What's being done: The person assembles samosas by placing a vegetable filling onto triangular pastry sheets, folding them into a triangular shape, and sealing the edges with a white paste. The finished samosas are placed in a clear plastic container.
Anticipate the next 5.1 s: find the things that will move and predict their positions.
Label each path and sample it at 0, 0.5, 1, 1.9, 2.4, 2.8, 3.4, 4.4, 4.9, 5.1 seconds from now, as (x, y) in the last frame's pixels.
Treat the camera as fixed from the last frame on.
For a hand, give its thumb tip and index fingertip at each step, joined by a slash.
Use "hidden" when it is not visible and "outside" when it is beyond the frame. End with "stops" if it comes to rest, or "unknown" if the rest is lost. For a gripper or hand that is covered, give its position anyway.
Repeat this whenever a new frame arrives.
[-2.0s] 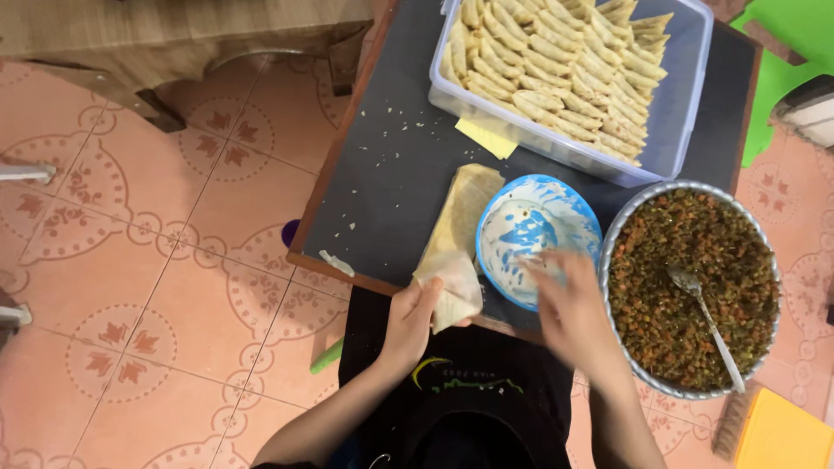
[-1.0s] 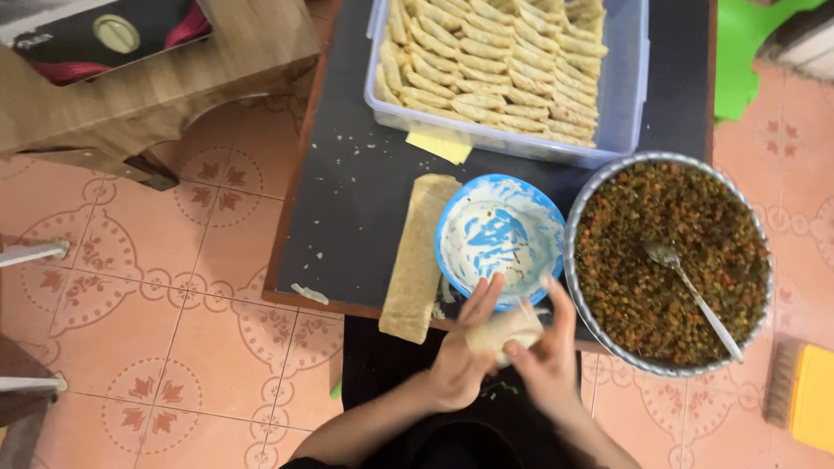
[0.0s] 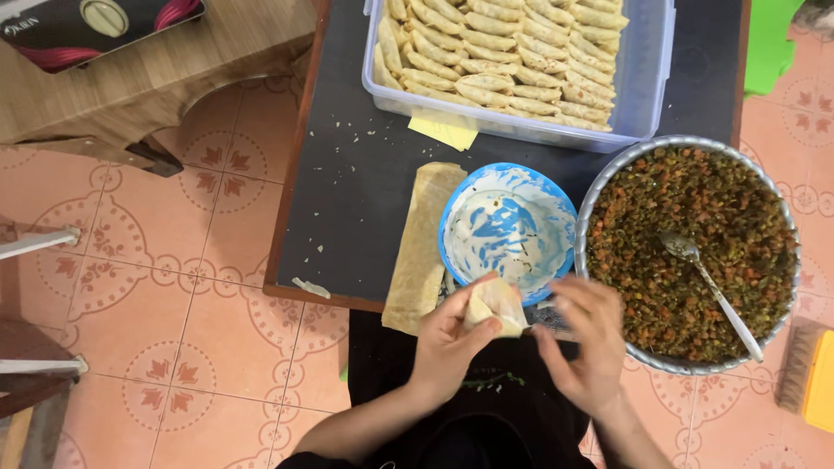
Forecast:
samosa pastry wrapper: (496, 307) (487, 311) (470, 312) outside hidden hidden hidden hidden hidden hidden
samosa pastry wrapper: hidden hidden hidden hidden hidden hidden (387, 341) (569, 347) (588, 352) (591, 347)
left hand: (496, 324)/(494, 277) (485, 321)/(495, 282) (474, 317)/(462, 258) (394, 321)/(407, 301) (391, 311)/(394, 298) (394, 317)/(375, 277) (399, 315)/(424, 284) (540, 347)/(557, 313) (567, 332)/(574, 274) (569, 335)/(605, 303)
right hand: (531, 331)/(544, 305) (545, 338)/(541, 324) (487, 342)/(482, 331) outside (560, 188)/(548, 174) (467, 278)/(449, 269) (445, 359)/(417, 354) (553, 361)/(615, 286) (593, 338)/(631, 294) (607, 331)/(646, 299)

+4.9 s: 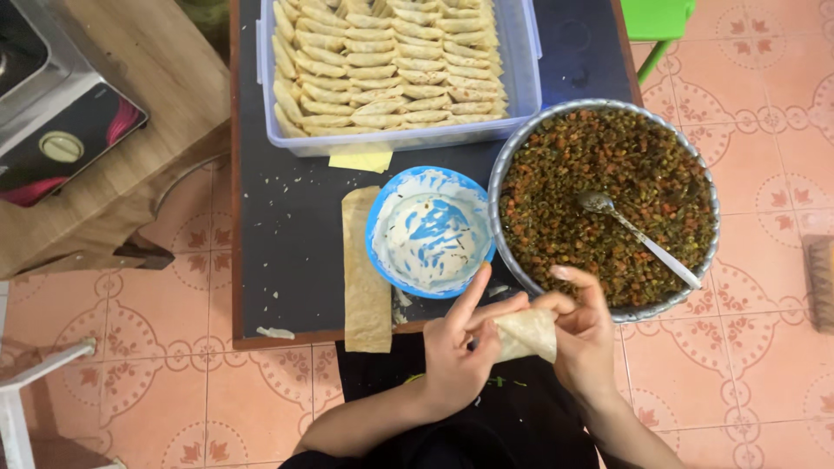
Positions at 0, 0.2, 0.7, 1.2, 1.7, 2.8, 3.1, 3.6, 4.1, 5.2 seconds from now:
metal spoon: (639, 236) (639, 236) (639, 236) (639, 236) (646, 225) (599, 269) (615, 266) (652, 265) (648, 272) (648, 272)
samosa pastry wrapper: (525, 334) (525, 327) (518, 300) (566, 353) (484, 287) (516, 270) (523, 268) (583, 243) (598, 263) (530, 311)
left hand: (493, 319)/(484, 265) (491, 321)/(517, 284) (492, 296)/(518, 270) (532, 362)/(557, 328) (463, 304)/(463, 267) (498, 277)/(499, 251) (506, 273)/(506, 247) (555, 252)/(561, 224) (573, 274)/(578, 247) (520, 283)/(539, 257)
right hand: (535, 319)/(558, 270) (546, 309)/(572, 270) (524, 356)/(560, 321) (580, 337)/(607, 287) (700, 255)/(685, 234) (626, 271)/(642, 257) (656, 269)/(677, 256) (699, 299)/(709, 300) (650, 309)/(679, 258) (554, 330)/(530, 305)

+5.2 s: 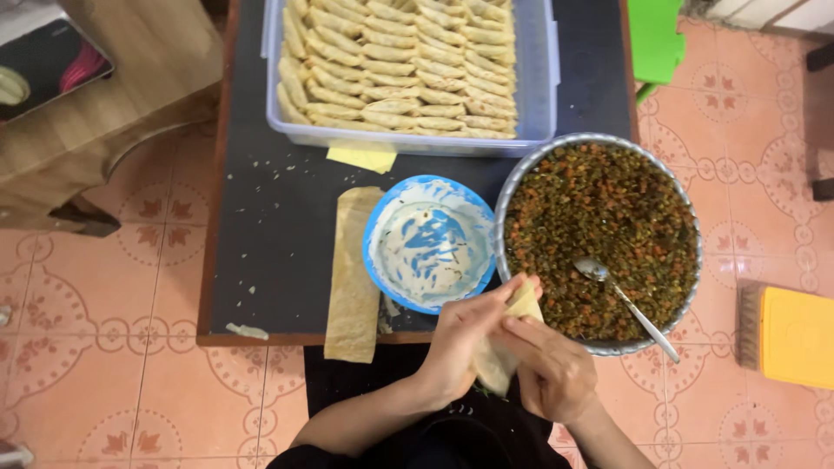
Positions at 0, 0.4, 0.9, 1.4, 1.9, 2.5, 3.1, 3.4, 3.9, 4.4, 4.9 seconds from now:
samosa pastry wrapper: (508, 332) (492, 312) (355, 286) (406, 314) (423, 364) (387, 318) (382, 297) (403, 328) (409, 324) (378, 317) (403, 207)
left hand: (502, 303)/(524, 278) (448, 324)/(441, 281) (358, 300)/(370, 325) (398, 333)/(417, 331) (394, 359)/(412, 332) (387, 346)/(339, 292) (383, 319)/(382, 284) (396, 349)/(404, 303) (403, 347)/(408, 301) (379, 322)/(357, 264) (339, 330)/(324, 298)
right hand: (526, 352)/(510, 328) (493, 325)/(553, 279) (421, 286)/(392, 258) (431, 286)/(395, 287) (432, 337)/(449, 260) (417, 327)/(442, 276) (443, 280)/(412, 277) (449, 296)/(411, 306) (464, 327)/(461, 301) (419, 345)/(414, 335) (431, 192)/(422, 176)

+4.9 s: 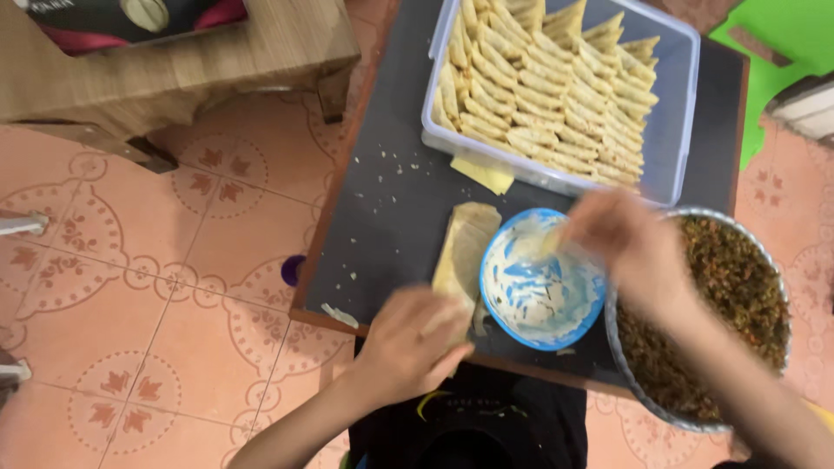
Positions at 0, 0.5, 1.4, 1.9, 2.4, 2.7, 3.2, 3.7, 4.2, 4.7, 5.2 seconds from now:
stack of pastry strips: (461, 263) (461, 263) (461, 263) (461, 263) (447, 296) (396, 308) (412, 289) stops
samosa pastry wrapper: (545, 242) (565, 29) hidden hidden hidden hidden hidden hidden hidden hidden hidden
samosa pastry wrapper: hidden hidden hidden (424, 351) (454, 282) (446, 241) (442, 364) (523, 393) (588, 385) (610, 410) (599, 396)
left hand: (464, 348)/(464, 313) (415, 352)/(424, 333) (420, 370)/(412, 318) (424, 377)/(398, 319) (420, 368)/(431, 349) (370, 380)/(376, 359) (436, 276)/(471, 284) (514, 384)/(535, 357) (561, 394)/(576, 361) (587, 382)/(587, 308) (593, 372)/(629, 364)
right hand: (580, 237)/(578, 221) (591, 33)/(588, 10) (436, 371)/(444, 358) (437, 356)/(437, 343) (465, 277)/(471, 258) (503, 197)/(496, 196) (519, 451)/(494, 436) (570, 363)/(597, 324) (584, 387)/(614, 330) (621, 422)/(661, 363) (609, 383)/(642, 351)

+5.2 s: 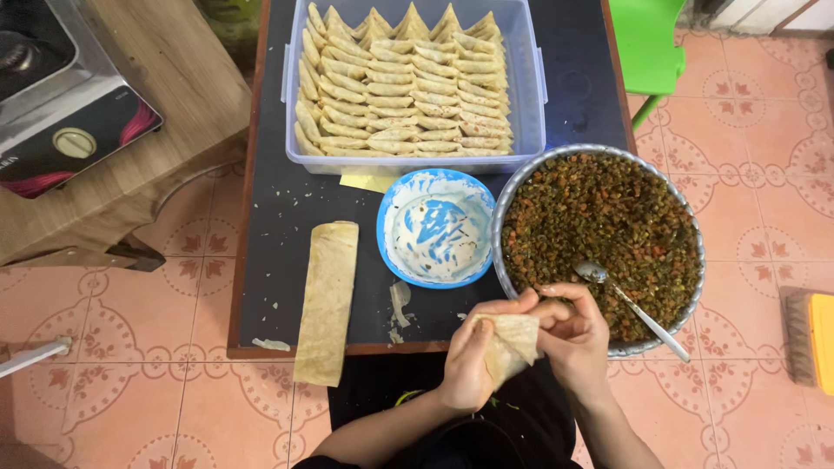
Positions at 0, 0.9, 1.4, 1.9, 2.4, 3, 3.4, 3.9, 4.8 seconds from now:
metal spoon: (631, 305) (631, 305) (631, 305) (631, 305) (631, 305) (621, 287) (598, 255) (595, 290) (644, 306)
samosa pastry wrapper: (509, 344) (495, 321) (502, 325) (510, 333) (532, 352) (480, 322) (476, 312) (494, 311) (593, 278)
left hand: (483, 323)/(516, 305) (468, 304)/(495, 295) (476, 298)/(493, 299) (488, 302)/(503, 300) (516, 347)/(538, 327) (467, 345)/(474, 303) (467, 328)/(465, 289) (476, 312)/(479, 281) (568, 277)/(573, 247)
right hand: (530, 330)/(546, 290) (504, 333)/(546, 287) (537, 335)/(569, 320) (534, 332)/(551, 299) (556, 341)/(560, 325) (656, 309)/(647, 285) (639, 288)/(626, 270) (623, 296)/(629, 278) (684, 335)/(692, 345)

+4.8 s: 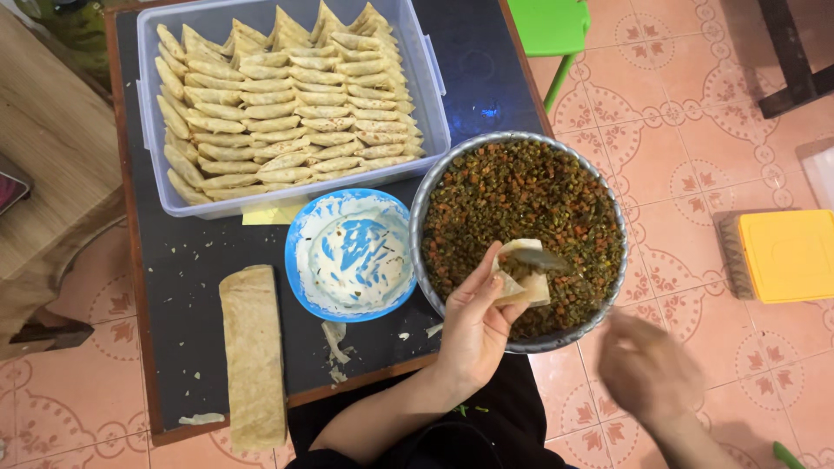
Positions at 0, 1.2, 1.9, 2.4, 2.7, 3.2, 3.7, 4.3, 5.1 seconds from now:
metal spoon: (580, 287) (567, 266) stops
samosa pastry wrapper: (521, 274) (529, 299) (528, 310) (534, 323) (523, 327) (499, 318) (491, 348) (457, 337) (436, 381)
left hand: (495, 279)/(499, 243) (506, 299)/(512, 263) (513, 314)/(526, 288) (518, 339)/(529, 302) (510, 332)/(520, 297) (498, 322)/(501, 289) (484, 335)/(484, 282) (441, 336)/(473, 338) (428, 411)/(453, 381)
right hand: (619, 311)/(627, 321) (569, 343)/(587, 307) (579, 341)/(600, 316) (532, 349)/(549, 339) (548, 359)/(558, 344) (544, 358)/(623, 319) (500, 357)/(533, 322) (481, 385)/(489, 340) (444, 378)/(450, 312)

